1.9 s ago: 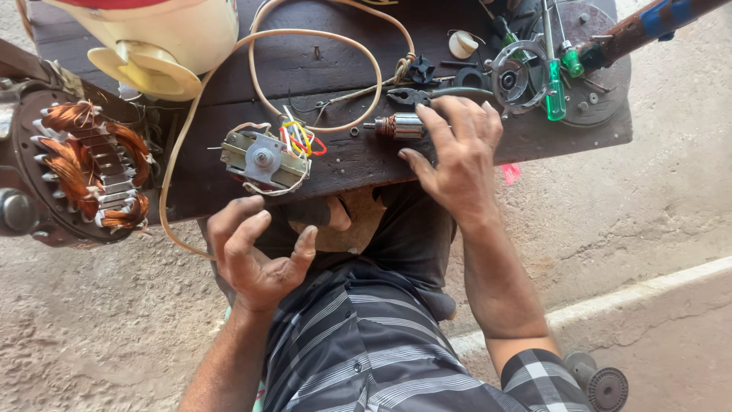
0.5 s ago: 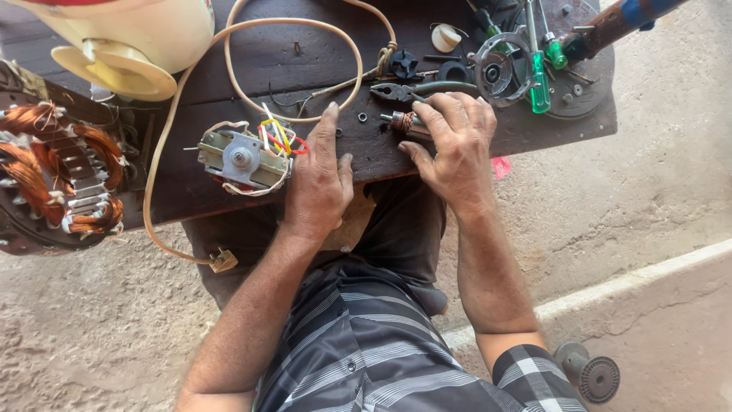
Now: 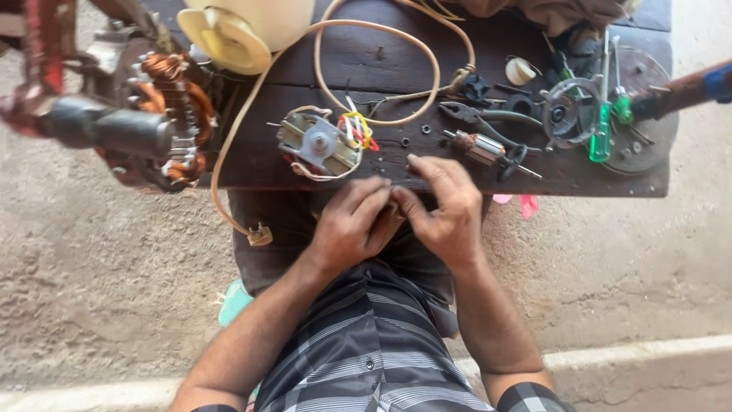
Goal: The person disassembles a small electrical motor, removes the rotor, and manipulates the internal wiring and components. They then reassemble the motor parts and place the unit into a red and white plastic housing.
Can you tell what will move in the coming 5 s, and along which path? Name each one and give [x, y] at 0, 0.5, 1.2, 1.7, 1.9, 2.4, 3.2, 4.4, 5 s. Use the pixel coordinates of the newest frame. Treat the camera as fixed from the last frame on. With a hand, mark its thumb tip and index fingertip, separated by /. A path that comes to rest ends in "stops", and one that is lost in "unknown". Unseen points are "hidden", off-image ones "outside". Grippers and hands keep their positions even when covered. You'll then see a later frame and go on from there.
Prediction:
motor stator with coloured wires: [317, 143] [317, 143] [307, 122] [343, 146] [345, 152] [357, 165] [396, 166] [429, 162] [412, 153]
left hand: [390, 211]/[389, 187] [329, 201]/[281, 166] [346, 162]/[285, 99] [299, 139]/[355, 135] [291, 143]/[359, 141] [292, 160]/[381, 166] [335, 163]/[407, 155] [388, 174]/[386, 151] [337, 105]/[331, 94]
right hand: [394, 190]/[413, 154] [336, 188]/[380, 122] [404, 211]/[439, 175] [384, 216]/[421, 164] [376, 215]/[415, 161] [374, 212]/[420, 158] [400, 204]/[446, 154] [411, 197]/[454, 146] [394, 189]/[436, 133]

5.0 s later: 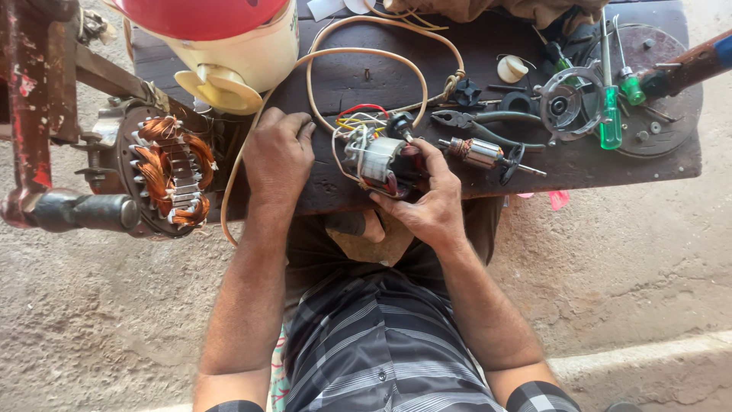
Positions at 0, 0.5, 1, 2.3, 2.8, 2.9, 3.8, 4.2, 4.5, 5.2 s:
motor stator with coloured wires: [383, 162] [380, 158] [380, 162] [382, 146] [373, 149] [376, 148] [319, 137] [318, 132] [337, 123] [337, 123]
left hand: [312, 127]/[305, 119] [312, 134]/[303, 113] [317, 128]/[313, 119] [324, 138]/[313, 138] [349, 173]/[337, 163] [349, 174]/[337, 164] [299, 160]/[282, 155] [320, 187]/[304, 181] [369, 204]/[371, 195] [388, 180]/[385, 169]
right hand: [372, 199]/[406, 140] [376, 196]/[403, 139] [374, 198]/[404, 139] [381, 178]/[402, 124] [381, 182]/[400, 127] [382, 181]/[400, 126] [322, 173]/[355, 110] [327, 177]/[354, 107] [356, 180]/[368, 128] [528, 66]/[532, 62]

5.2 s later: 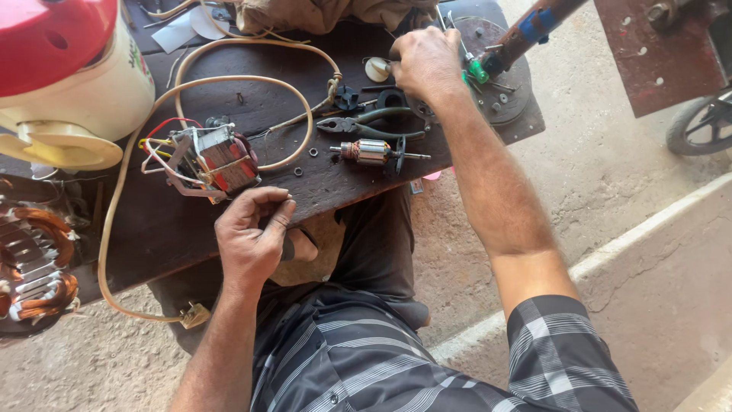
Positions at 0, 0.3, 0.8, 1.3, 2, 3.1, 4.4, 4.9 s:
cream plastic knob: [377, 69] [371, 65] [374, 84] [324, 182] [318, 202] [306, 210] [287, 202] [288, 204]
left hand: [292, 205]/[285, 194] [296, 206]/[291, 196] [291, 211]/[286, 200] [301, 206]/[291, 193] [306, 215]/[296, 191] [316, 232]/[297, 173] [302, 217]/[276, 177] [306, 216]/[275, 177]
right hand: [392, 64]/[394, 60] [379, 67]/[383, 62] [388, 93]/[373, 95] [342, 184]/[323, 186] [336, 201]/[317, 206] [323, 209]/[305, 209] [301, 210]/[297, 195] [316, 160]/[319, 148]

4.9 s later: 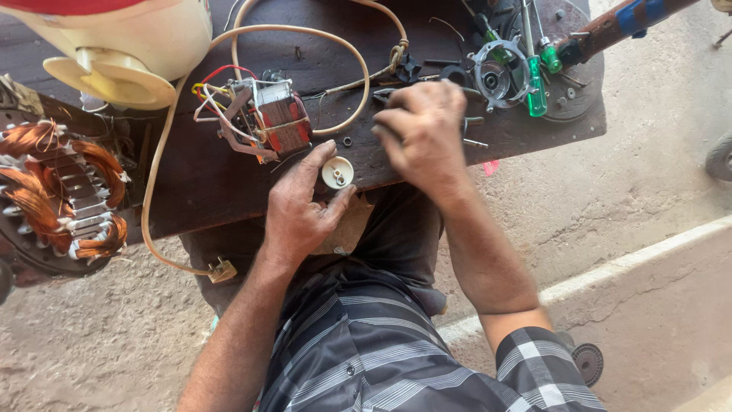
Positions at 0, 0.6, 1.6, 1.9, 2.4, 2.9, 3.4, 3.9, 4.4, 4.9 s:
black plastic coupler: [407, 69] [407, 69] [363, 129] [339, 168] [345, 173] [343, 171] [342, 168] [344, 168] stops
left hand: [354, 188]/[331, 141] [351, 187]/[327, 136] [347, 184]/[321, 128] [348, 183]/[341, 145] [354, 188]/[343, 153] [354, 190]/[342, 154] [354, 188]/[338, 150] [353, 184]/[345, 146] stops
right hand: [373, 130]/[378, 118] [346, 170]/[350, 158] [378, 135]/[380, 124] [353, 164]/[355, 150] [423, 78]/[423, 68] [423, 79]/[421, 65] [416, 79]/[413, 63] [353, 171]/[361, 160] [451, 57]/[450, 41] [395, 97]/[391, 78]

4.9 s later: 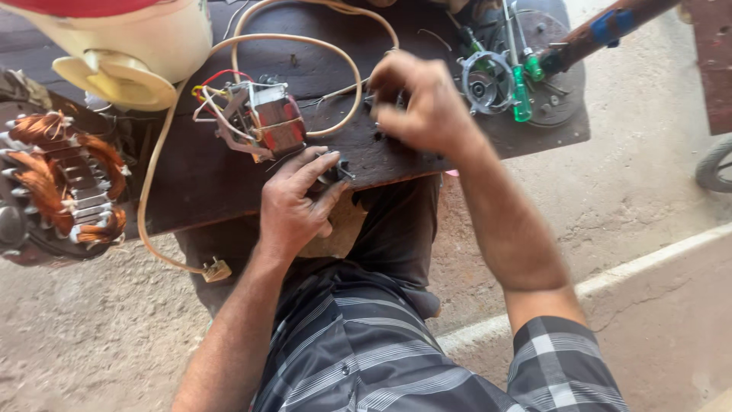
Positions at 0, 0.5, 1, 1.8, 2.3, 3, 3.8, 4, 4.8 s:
motor rotor with black fan: [417, 134] [417, 134] [417, 134] [409, 138] [409, 134] [362, 121] stops
cream plastic knob: hidden [323, 176] [339, 170] [344, 172] [342, 170] [335, 173] stops
black plastic coupler: [339, 171] [331, 173] [336, 176] [340, 177] [337, 176] [330, 179] [332, 177] [332, 176] [326, 182]
right hand: [382, 106]/[378, 87] [354, 174]/[359, 166] [369, 174]/[375, 163] [425, 169]/[447, 147] [465, 143]/[471, 133] [372, 165]/[377, 155] [423, 140]/[427, 130] [422, 141]/[428, 128] [339, 187]/[340, 175]

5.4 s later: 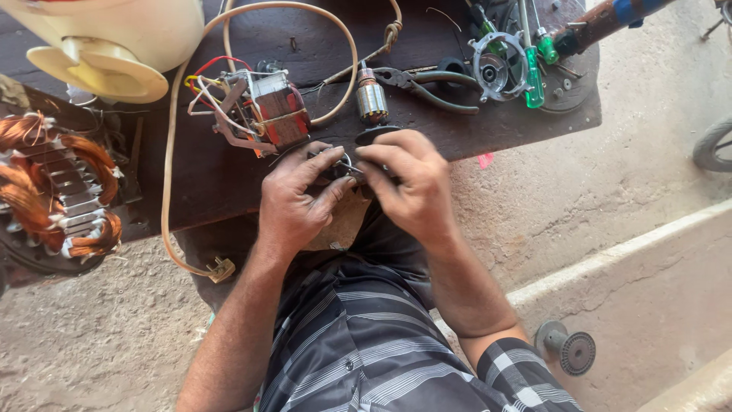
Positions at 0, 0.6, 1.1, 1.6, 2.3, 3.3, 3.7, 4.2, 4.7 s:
tiny metal washer: hidden hidden hidden hidden hidden hidden hidden [485, 139] [396, 191]
right hand: [362, 165]/[367, 151] [515, 108]/[523, 100] [510, 105]/[516, 98] [505, 111]/[507, 100] [497, 119]/[498, 106] [499, 123]/[502, 112] [494, 133]/[501, 123] [486, 136]/[491, 131] [403, 199]/[410, 185]

